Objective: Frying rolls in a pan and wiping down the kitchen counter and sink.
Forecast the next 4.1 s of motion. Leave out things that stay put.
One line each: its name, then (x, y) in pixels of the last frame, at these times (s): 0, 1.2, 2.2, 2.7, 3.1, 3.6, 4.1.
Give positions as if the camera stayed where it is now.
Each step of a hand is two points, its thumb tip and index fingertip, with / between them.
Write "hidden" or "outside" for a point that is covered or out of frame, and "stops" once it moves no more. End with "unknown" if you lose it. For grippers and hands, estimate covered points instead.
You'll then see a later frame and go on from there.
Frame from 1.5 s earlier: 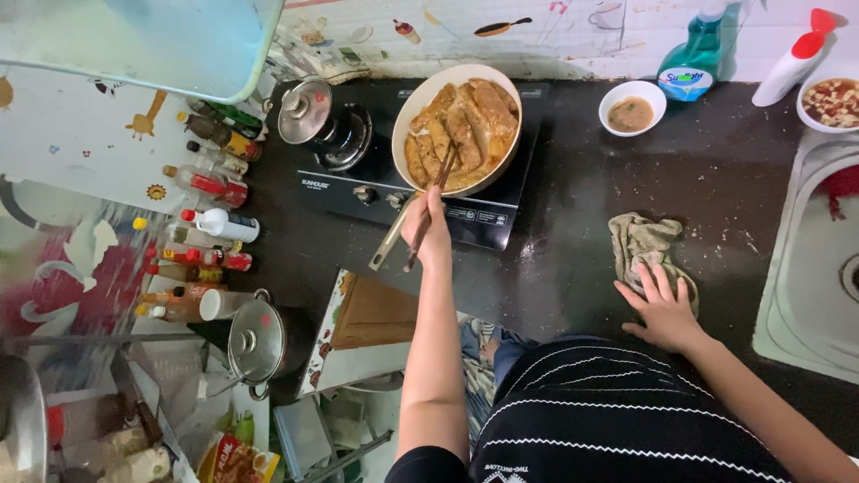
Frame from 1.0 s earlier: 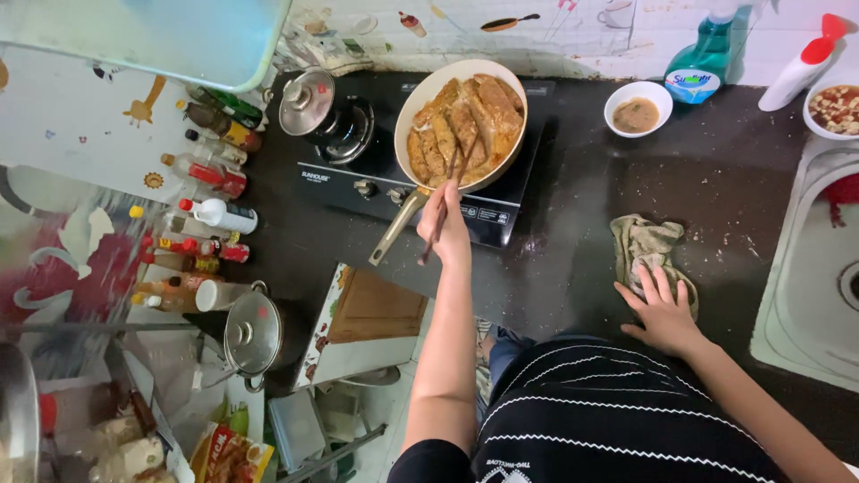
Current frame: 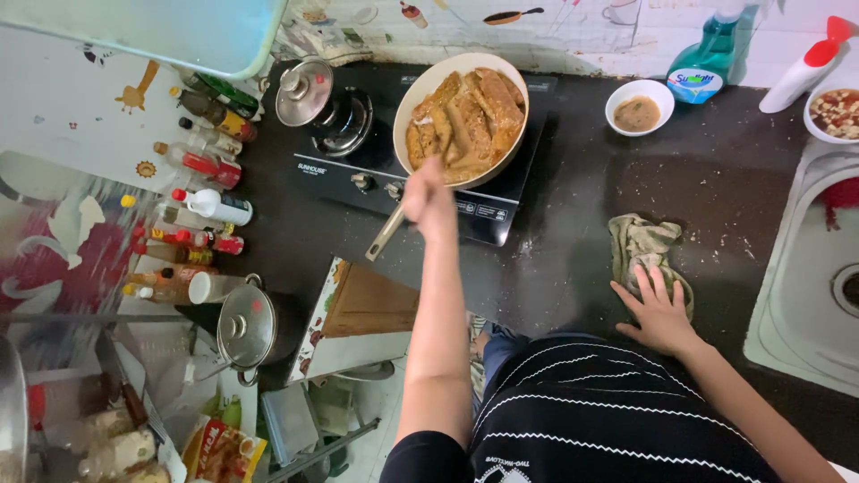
pair of dark wooden chopsticks: (434, 177) (415, 210) (375, 218) (419, 204) (414, 211) (368, 202) (402, 193)
left hand: (436, 167)/(440, 174) (426, 190)/(417, 184) (355, 211)/(374, 209) (412, 192)/(420, 191) (422, 185)/(413, 181) (342, 195)/(364, 195) (402, 175)/(403, 176)

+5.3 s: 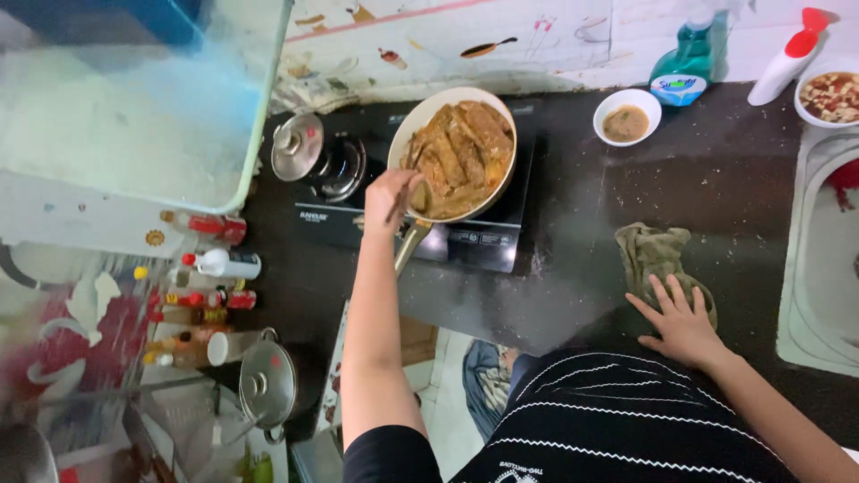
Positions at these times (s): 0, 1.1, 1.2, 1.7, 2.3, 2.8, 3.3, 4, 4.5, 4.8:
pair of dark wooden chopsticks: (403, 185) (365, 158) (362, 157) (379, 215) (351, 239) (413, 236) (350, 182) (386, 213) (370, 190) (353, 186)
short golden fried roll: (419, 192) (405, 178) stops
left hand: (420, 177)/(413, 175) (356, 139)/(372, 149) (356, 139)/(369, 148) (380, 199)/(385, 203) (366, 216)/(367, 217) (439, 234)/(432, 228) (347, 151)/(360, 174) (400, 194)/(394, 202) (377, 168)/(381, 178) (338, 166)/(352, 179)

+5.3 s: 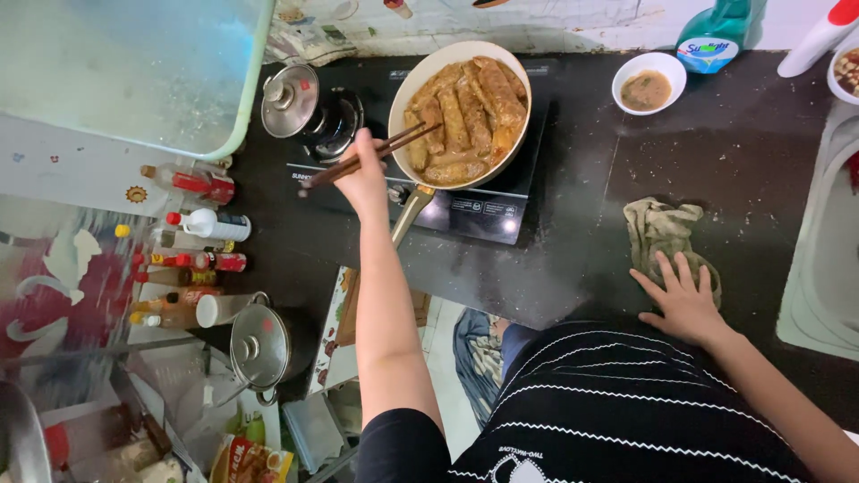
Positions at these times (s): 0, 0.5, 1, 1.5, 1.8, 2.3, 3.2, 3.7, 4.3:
pair of dark wooden chopsticks: (373, 154) (375, 149) (365, 181) (425, 204) (473, 196) (382, 183) (431, 186) (418, 198) (402, 197)
long golden fried roll: (454, 119) (454, 119) (454, 119) (454, 119) (454, 119) (454, 119) (459, 124) (469, 111) (469, 111)
left hand: (364, 134)/(380, 146) (375, 128)/(386, 139) (335, 169)/(363, 173) (438, 187)/(427, 181) (481, 185)/(472, 187) (378, 169)/(384, 176) (433, 167)/(428, 167) (426, 178)/(420, 176) (435, 193)/(433, 184)

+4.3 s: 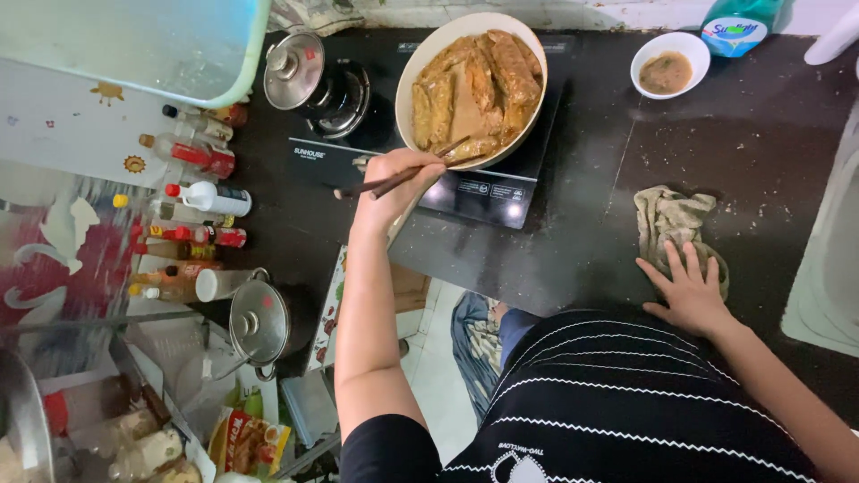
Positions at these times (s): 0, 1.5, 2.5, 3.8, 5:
pair of dark wooden chopsticks: (407, 173) (409, 152) (414, 155) (401, 146) (391, 160)
long golden fried roll: (481, 86) (481, 86) (481, 86) (478, 82) (481, 116)
pale golden fried roll: (468, 149) (462, 130) (459, 109) stops
left hand: (441, 171)/(440, 161) (424, 128)/(421, 134) (427, 132)/(425, 133) (397, 123)/(414, 136) (414, 137)/(416, 147)

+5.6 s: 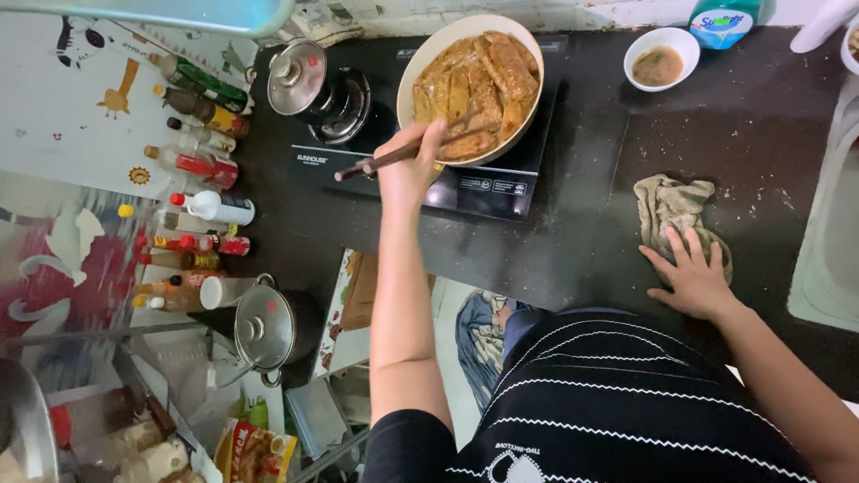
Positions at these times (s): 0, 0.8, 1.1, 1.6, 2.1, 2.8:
pair of dark wooden chopsticks: (412, 148) (420, 132) (399, 161) (468, 159) (415, 153) (407, 170)
large brown fried roll: (510, 66) (507, 75) (498, 85) (497, 86) (489, 117) (490, 121)
left hand: (447, 128)/(442, 134) (394, 114)/(422, 120) (366, 150)/(393, 154) (490, 128)/(482, 129) (410, 126)/(427, 139) (406, 148)/(413, 152)

